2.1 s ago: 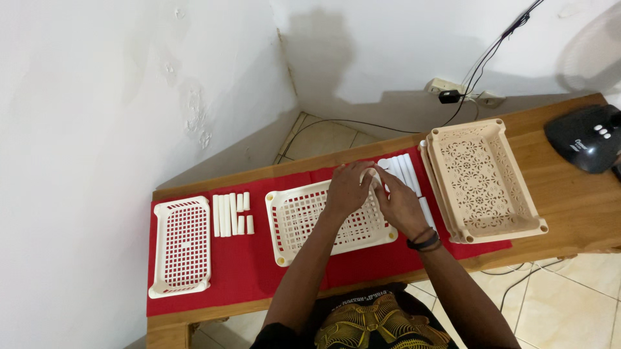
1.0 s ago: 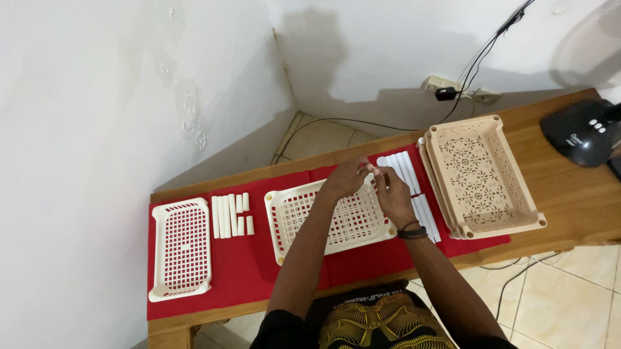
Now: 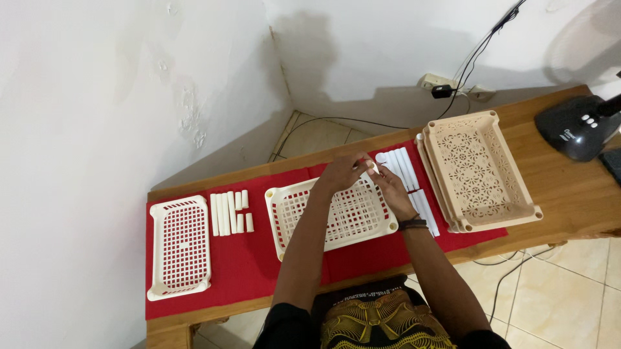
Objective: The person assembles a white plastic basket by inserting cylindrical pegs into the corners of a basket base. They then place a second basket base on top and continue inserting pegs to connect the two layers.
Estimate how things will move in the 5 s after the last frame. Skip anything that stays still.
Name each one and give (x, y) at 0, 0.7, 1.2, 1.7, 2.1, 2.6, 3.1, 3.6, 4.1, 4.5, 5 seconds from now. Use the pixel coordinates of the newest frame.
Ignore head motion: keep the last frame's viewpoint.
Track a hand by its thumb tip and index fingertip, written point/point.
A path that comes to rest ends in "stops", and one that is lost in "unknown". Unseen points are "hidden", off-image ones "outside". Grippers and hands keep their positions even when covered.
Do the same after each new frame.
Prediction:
left hand: (370, 164)/(367, 163) (366, 163)/(366, 165) (368, 164)/(365, 164) (369, 165)/(364, 165) (373, 166)/(369, 164) (376, 166)/(370, 167) (373, 167)/(370, 169) (386, 155)/(370, 166) (384, 153)/(375, 165) (391, 150)/(378, 166) (393, 151)/(381, 167)
right hand: (369, 171)/(364, 168) (373, 164)/(360, 178) (375, 168)/(362, 170) (360, 178)/(355, 173) (353, 180)/(351, 174) (353, 181)/(351, 174) (353, 182)/(352, 174) (353, 183)/(353, 174) (352, 184)/(352, 174) (353, 185)/(352, 174) (356, 187)/(356, 175)

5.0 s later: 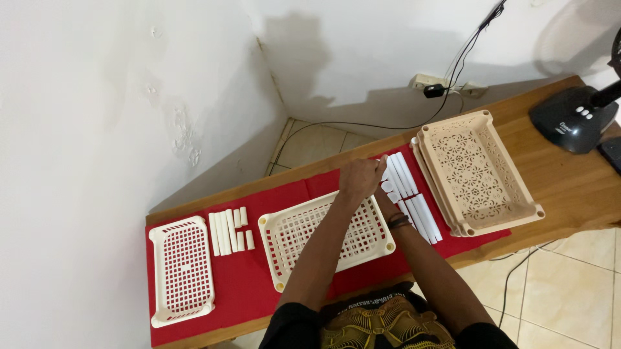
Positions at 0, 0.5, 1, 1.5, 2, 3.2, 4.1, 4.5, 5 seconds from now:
cream two-tier basket rack with open corner sockets: (327, 236) (324, 236) (324, 236) (324, 236) (334, 231) (340, 231) (344, 233) (332, 240) (332, 240)
left hand: (386, 158)/(376, 174) (364, 165)/(361, 151) (309, 189)/(303, 175) (265, 212)/(260, 201) (272, 213)/(277, 211) (278, 215)/(295, 213) (278, 216)/(281, 216) (272, 241)/(265, 225) (295, 280)/(296, 271)
right hand: (353, 195)/(352, 183) (373, 189)/(376, 168) (316, 207)/(314, 179) (275, 223)/(265, 200) (276, 213)/(282, 207) (280, 213)/(287, 215) (281, 210)/(291, 207) (282, 240)/(278, 213) (289, 283)/(286, 262)

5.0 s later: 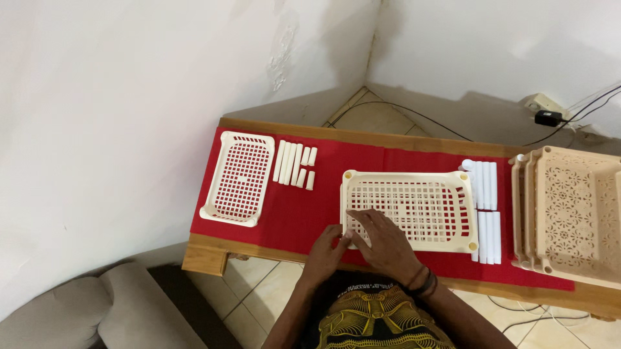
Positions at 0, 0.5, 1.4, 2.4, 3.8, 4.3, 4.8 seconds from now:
cream two-tier basket rack with open corner sockets: (408, 211) (408, 211) (410, 209) (405, 198) (408, 195) stops
left hand: (350, 232)/(349, 225) (349, 234)/(343, 243) (351, 230)/(342, 230) (337, 176)/(346, 175) (358, 174)/(338, 153) (364, 180)/(343, 153) (399, 184)/(375, 147)
right hand: (349, 233)/(350, 212) (350, 238)/(347, 217) (360, 236)/(361, 207) (469, 194)/(459, 182) (450, 190)/(475, 167) (443, 192)/(466, 166) (458, 187)/(487, 160)

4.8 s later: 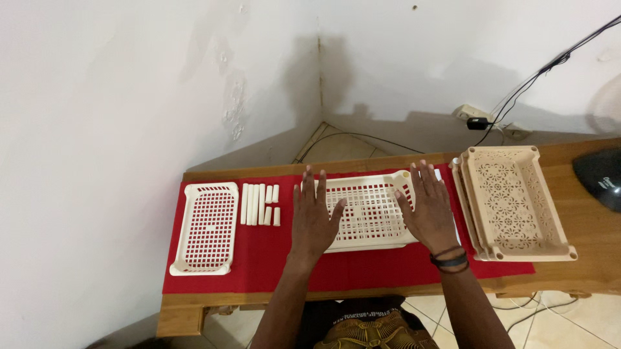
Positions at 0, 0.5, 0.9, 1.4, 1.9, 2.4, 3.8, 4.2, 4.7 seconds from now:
white lattice basket with capped corners: (207, 228) (207, 228) (207, 228) (207, 228) (207, 228) (207, 228) (232, 210) (222, 211) (197, 214)
left hand: (344, 200)/(319, 173) (346, 198)/(326, 172) (300, 206)/(275, 184) (226, 245)/(196, 236) (215, 252)/(188, 248) (211, 248)/(193, 245) (221, 255)/(225, 253) (211, 260)/(216, 258) (181, 270)/(189, 267)
right hand: (398, 193)/(416, 166) (391, 191)/(410, 160) (330, 196)/(339, 161) (250, 227)/(241, 192) (233, 228)/(226, 197) (227, 213)/(222, 187) (236, 167)/(233, 164) (222, 164)/(219, 160) (195, 161)/(192, 158)

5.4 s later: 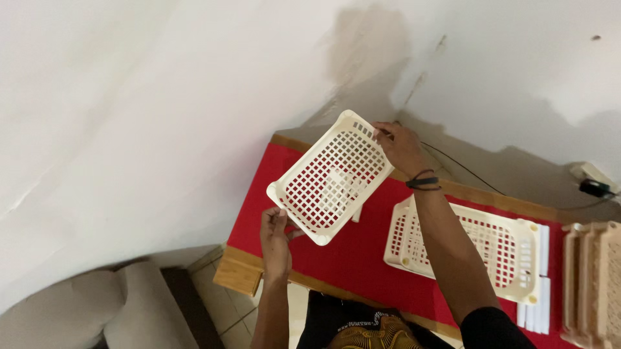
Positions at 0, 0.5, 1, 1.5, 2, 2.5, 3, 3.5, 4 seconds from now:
white lattice basket with capped corners: (333, 177) (444, 199) (495, 221) (470, 218) (461, 215) (460, 218) (461, 216) (463, 212) (473, 208)
left hand: (283, 211)/(287, 210) (369, 189)/(373, 187) (415, 189)/(419, 182) (391, 192)/(391, 181) (385, 194)/(382, 181) (388, 198)/(384, 184) (391, 203)/(388, 185) (392, 204)/(389, 185) (380, 203)/(385, 190)
right hand: (376, 132)/(373, 125) (518, 190)/(514, 177) (576, 238)/(572, 223) (547, 229)/(539, 216) (539, 235)/(529, 219) (537, 236)/(526, 220) (536, 238)/(529, 221) (539, 241)/(529, 229) (537, 246)/(537, 235)

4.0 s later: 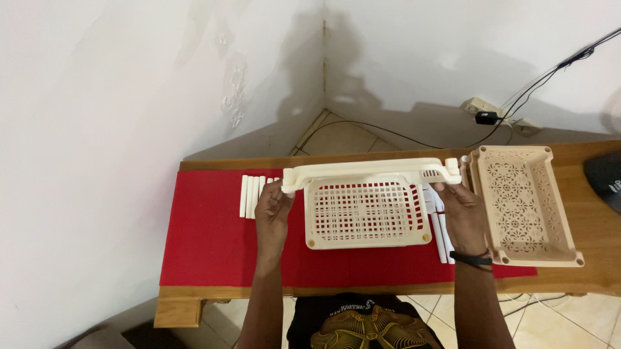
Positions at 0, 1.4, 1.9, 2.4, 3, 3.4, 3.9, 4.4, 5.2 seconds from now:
white lattice basket with capped corners: (370, 173) (374, 185) (369, 171) (370, 179) (371, 187) (373, 187) (373, 186) (367, 185) (379, 181)
left hand: (291, 195)/(291, 182) (294, 200)/(293, 196) (292, 193)/(293, 178) (287, 196)/(293, 173) (292, 192)/(287, 173) (294, 195)/(292, 172) (287, 201)/(289, 169) (290, 164)/(303, 142) (337, 158)/(365, 142)
right hand: (440, 186)/(439, 177) (455, 193)/(451, 184) (448, 189)/(444, 178) (451, 186)/(449, 168) (448, 191)/(438, 164) (450, 187)/(436, 161) (450, 181)/(429, 161) (464, 205)/(479, 173) (363, 227)/(491, 209)

